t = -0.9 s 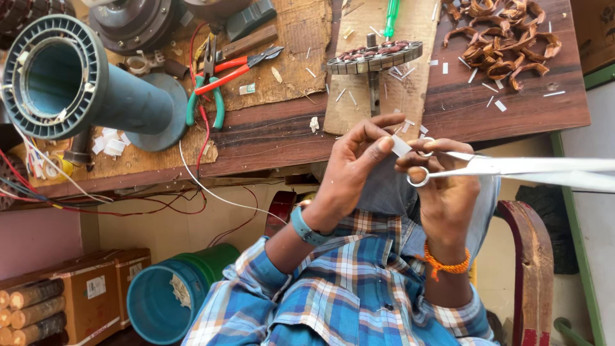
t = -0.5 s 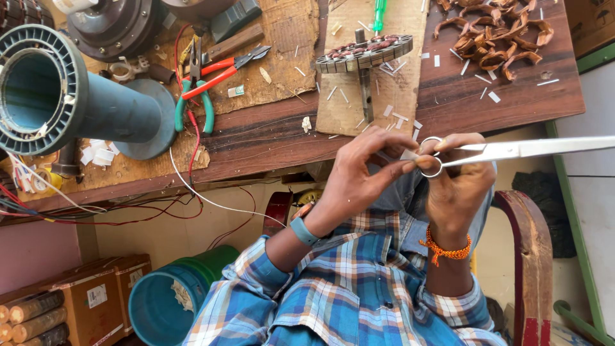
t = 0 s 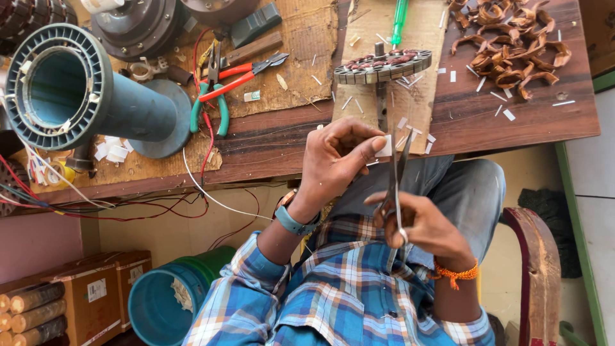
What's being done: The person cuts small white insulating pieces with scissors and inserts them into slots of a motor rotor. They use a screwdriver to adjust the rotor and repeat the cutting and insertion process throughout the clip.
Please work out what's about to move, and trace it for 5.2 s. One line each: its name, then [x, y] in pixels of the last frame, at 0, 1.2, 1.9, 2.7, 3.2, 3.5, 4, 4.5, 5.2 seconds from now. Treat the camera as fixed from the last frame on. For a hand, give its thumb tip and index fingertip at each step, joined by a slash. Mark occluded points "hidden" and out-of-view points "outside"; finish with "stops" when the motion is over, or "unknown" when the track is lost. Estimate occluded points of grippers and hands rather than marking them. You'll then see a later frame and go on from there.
steel scissors: [397, 183] [500, 157] [381, 184] [409, 164] [380, 164] [377, 173] [444, 165] [450, 83] [452, 83]
small white insulating piece: [384, 146] [354, 125] [367, 149] [340, 130] [363, 140] [362, 144] [355, 134] [361, 159] [375, 152]
left hand: [380, 142]/[380, 137] [349, 131]/[347, 127] [357, 147]/[360, 141] [333, 135]/[333, 130] [355, 140]/[358, 127] [355, 142]/[357, 132] [344, 136]/[344, 130] [352, 159]/[354, 149] [376, 152]/[381, 145]
right hand: [382, 240]/[368, 199] [430, 211]/[419, 172] [376, 245]/[370, 218] [382, 234]/[381, 201] [375, 244]/[364, 207] [369, 245]/[362, 215] [428, 214]/[423, 193] [471, 121]/[475, 98] [391, 156]/[390, 144]

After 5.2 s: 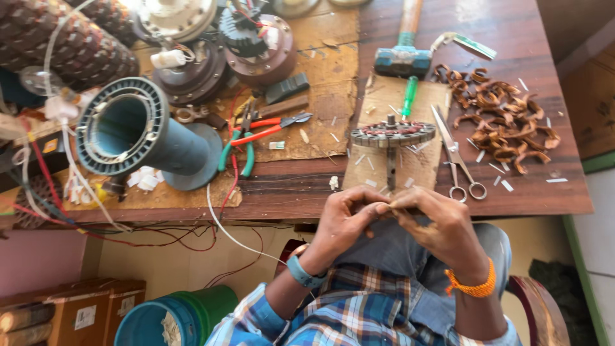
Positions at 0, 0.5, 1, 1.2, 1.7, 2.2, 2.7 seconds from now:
small white insulating piece: [383, 207] [393, 203] [393, 195] [401, 199] [406, 195] [389, 201] [382, 200]
left hand: [384, 206]/[388, 201] [391, 204]/[394, 200] [386, 196]/[386, 190] [397, 203]/[397, 193] [395, 200]/[398, 190] [386, 202]/[384, 200] [376, 200]/[376, 198]
right hand: [397, 212]/[397, 201] [402, 210]/[403, 201] [396, 190]/[397, 185] [406, 199]/[407, 197] [409, 195]/[412, 187] [390, 205]/[400, 201] [386, 208]/[392, 200]

